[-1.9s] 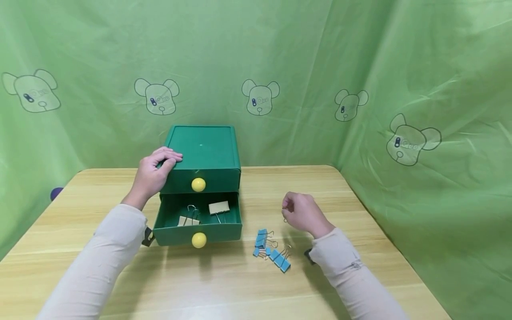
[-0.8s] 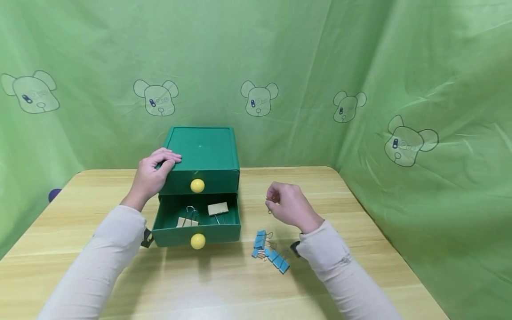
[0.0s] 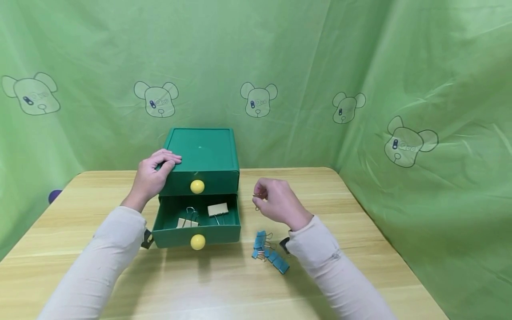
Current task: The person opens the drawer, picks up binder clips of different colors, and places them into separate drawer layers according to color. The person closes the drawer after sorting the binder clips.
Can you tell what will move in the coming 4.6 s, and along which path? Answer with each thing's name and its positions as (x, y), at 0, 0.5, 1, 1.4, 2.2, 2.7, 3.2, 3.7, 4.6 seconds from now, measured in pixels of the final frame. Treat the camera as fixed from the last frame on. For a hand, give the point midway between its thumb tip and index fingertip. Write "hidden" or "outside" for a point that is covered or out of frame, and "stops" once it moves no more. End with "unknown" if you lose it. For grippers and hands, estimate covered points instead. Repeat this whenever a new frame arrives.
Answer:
small yellow binder clip: (257, 202) (248, 202) (237, 203) (232, 203) (228, 218) (228, 218) (228, 218) (228, 218) hidden
green drawer with yellow knob: (198, 224) (198, 224) (198, 224) (198, 224) (198, 224) (198, 224) (196, 223) (198, 219) (198, 206)
left hand: (191, 159) (191, 159) (191, 159) (191, 159) (191, 158) (176, 165) (179, 195) (180, 201) (179, 194)
right hand: (267, 198) (259, 198) (250, 199) (246, 200) (244, 198) (250, 188) (247, 202) (244, 203) (244, 196)

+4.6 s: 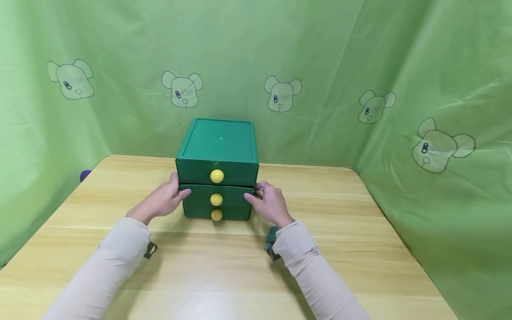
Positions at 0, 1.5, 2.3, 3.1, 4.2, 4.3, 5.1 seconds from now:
green drawer with yellow knob: (217, 212) (217, 211) (216, 229) (214, 237) stops
left hand: (199, 184) (210, 166) (210, 166) unknown
right hand: (262, 190) (227, 218) (225, 251) (228, 265) (286, 238) (291, 238) (305, 259)

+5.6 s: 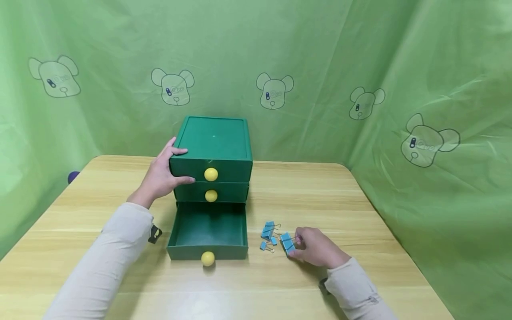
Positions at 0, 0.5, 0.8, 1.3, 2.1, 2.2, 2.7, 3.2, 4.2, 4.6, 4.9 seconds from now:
large blue binder clip: (288, 244) (289, 239) (290, 235) (287, 231) (282, 227) (280, 226) (270, 223) (259, 219) (239, 220) (237, 222) (234, 224)
right hand: (306, 249) (308, 242) (307, 238) (304, 234) (300, 227) (299, 225) (289, 220) (279, 216) (259, 216) (258, 217) (254, 218)

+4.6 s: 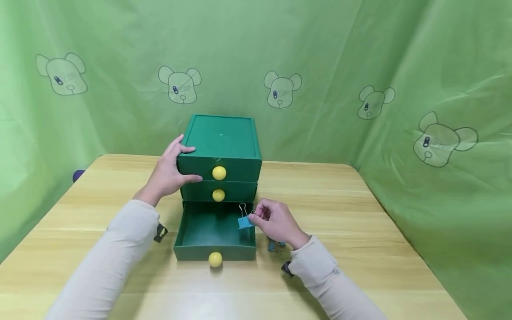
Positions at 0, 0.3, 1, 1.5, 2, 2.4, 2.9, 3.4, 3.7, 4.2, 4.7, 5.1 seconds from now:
large blue binder clip: (245, 222) (241, 225) (234, 223) stops
large blue binder clip: (274, 233) (274, 233) (274, 233) (274, 233) (274, 229) (275, 225) (274, 221) (272, 218) (270, 214) (264, 213) (252, 216) (245, 218)
right hand: (266, 217) (263, 218) (272, 215) (283, 221) (282, 228) (282, 225) (282, 220) (281, 218) (279, 216) (274, 215) (263, 218) (256, 219)

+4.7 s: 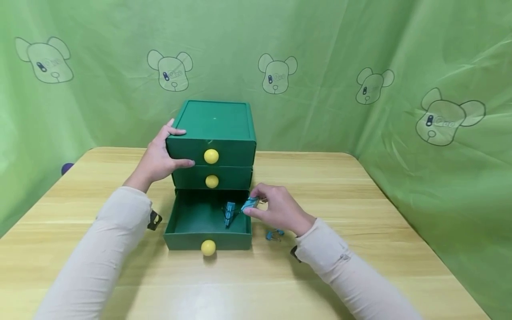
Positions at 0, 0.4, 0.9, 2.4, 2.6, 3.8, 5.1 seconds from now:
large blue binder clip: (249, 204) (242, 207) (238, 209) (236, 226) stops
small blue binder clip: (270, 236) (270, 236) (270, 236) (268, 235) (269, 234) (263, 209) (244, 202)
right hand: (260, 206) (253, 207) (250, 210) (280, 235) (281, 236) (274, 210) (256, 202)

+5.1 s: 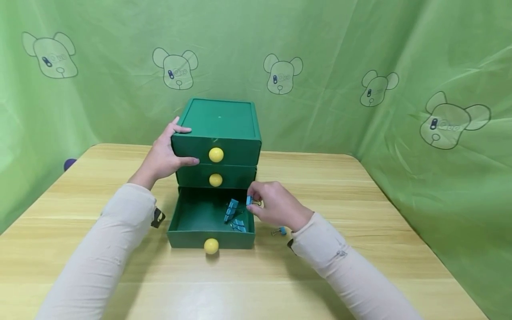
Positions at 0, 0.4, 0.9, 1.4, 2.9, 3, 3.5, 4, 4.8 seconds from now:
small blue binder clip: (249, 201) (243, 201) (238, 202) (235, 213) hidden hidden hidden hidden hidden
small blue binder clip: (283, 231) (283, 231) hidden hidden (283, 230) (283, 230) (284, 222) (286, 215) (266, 209)
right hand: (260, 201) (254, 202) (250, 203) (250, 204) (294, 232) (294, 232) (296, 225) (296, 217) (277, 212)

